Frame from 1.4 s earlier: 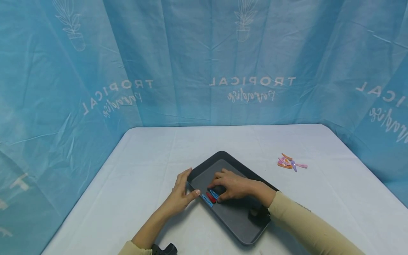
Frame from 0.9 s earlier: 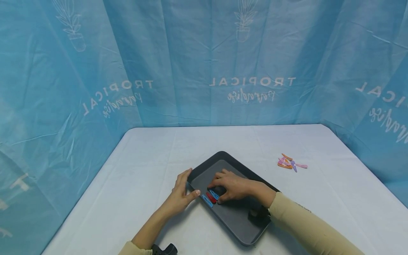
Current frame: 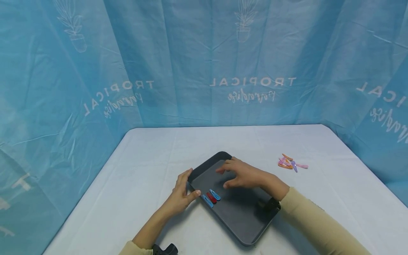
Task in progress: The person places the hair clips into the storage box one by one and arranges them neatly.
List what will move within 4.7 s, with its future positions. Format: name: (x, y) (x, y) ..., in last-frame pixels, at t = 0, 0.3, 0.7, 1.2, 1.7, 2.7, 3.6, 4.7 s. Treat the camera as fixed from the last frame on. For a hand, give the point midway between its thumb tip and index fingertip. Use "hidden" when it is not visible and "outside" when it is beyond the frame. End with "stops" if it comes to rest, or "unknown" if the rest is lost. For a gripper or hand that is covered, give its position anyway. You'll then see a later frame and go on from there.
right hand: (216, 178) (224, 169) (241, 159) (261, 157) (276, 160) (279, 166) (280, 159) (280, 160)

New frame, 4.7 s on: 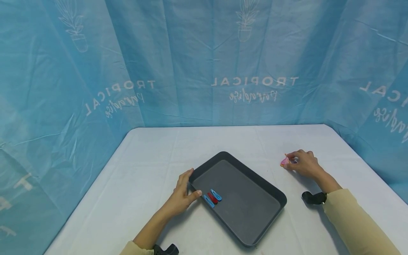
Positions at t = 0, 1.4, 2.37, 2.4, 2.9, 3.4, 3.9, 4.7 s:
light pink snap hair clip: (287, 161) (259, 151) (229, 169) (228, 170) (222, 181) (220, 188) stops
right hand: (282, 160) (254, 152) (223, 169) (222, 170) (215, 180) (214, 187) (213, 191) (214, 192)

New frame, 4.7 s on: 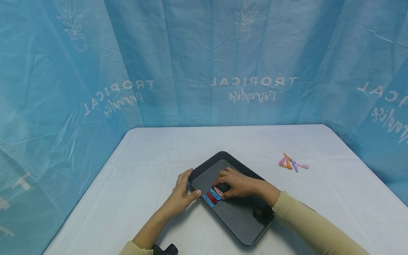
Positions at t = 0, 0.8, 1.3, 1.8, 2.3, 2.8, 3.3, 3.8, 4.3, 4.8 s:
right hand: (213, 192) (213, 191) (218, 176) (234, 160) (255, 149) (270, 150) (276, 154) (277, 158) stops

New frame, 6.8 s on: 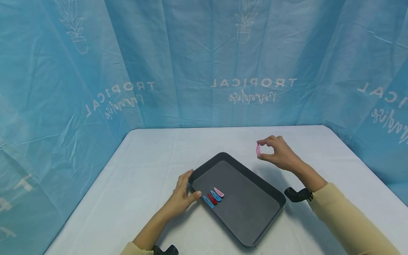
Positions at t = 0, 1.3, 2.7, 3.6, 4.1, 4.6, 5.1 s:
bright pink snap hair clip: (258, 150) (226, 178) (223, 190) stops
right hand: (252, 150) (220, 176) (217, 189) (218, 185) (226, 170) (250, 158) (269, 160)

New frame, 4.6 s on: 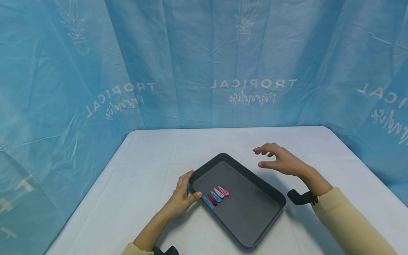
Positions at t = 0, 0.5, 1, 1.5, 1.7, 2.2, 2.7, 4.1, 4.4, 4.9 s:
purple snap hair clip: (295, 168) (295, 168) (295, 168) (295, 168) (294, 168) (295, 169) (295, 168) (292, 163) (286, 159) (273, 154)
right hand: (250, 159) (269, 160) (282, 165) (285, 171) (287, 171) (290, 170) (290, 166) (287, 163) (281, 159) (268, 154)

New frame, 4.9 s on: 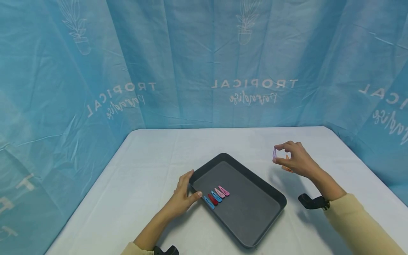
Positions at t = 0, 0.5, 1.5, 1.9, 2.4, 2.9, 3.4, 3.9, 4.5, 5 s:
purple snap hair clip: (274, 154) (257, 155) (233, 172) (229, 179) (227, 185) stops
right hand: (269, 154) (251, 155) (226, 172) (223, 178) (221, 184) (221, 186) (221, 187) (221, 187) (225, 179) (240, 165)

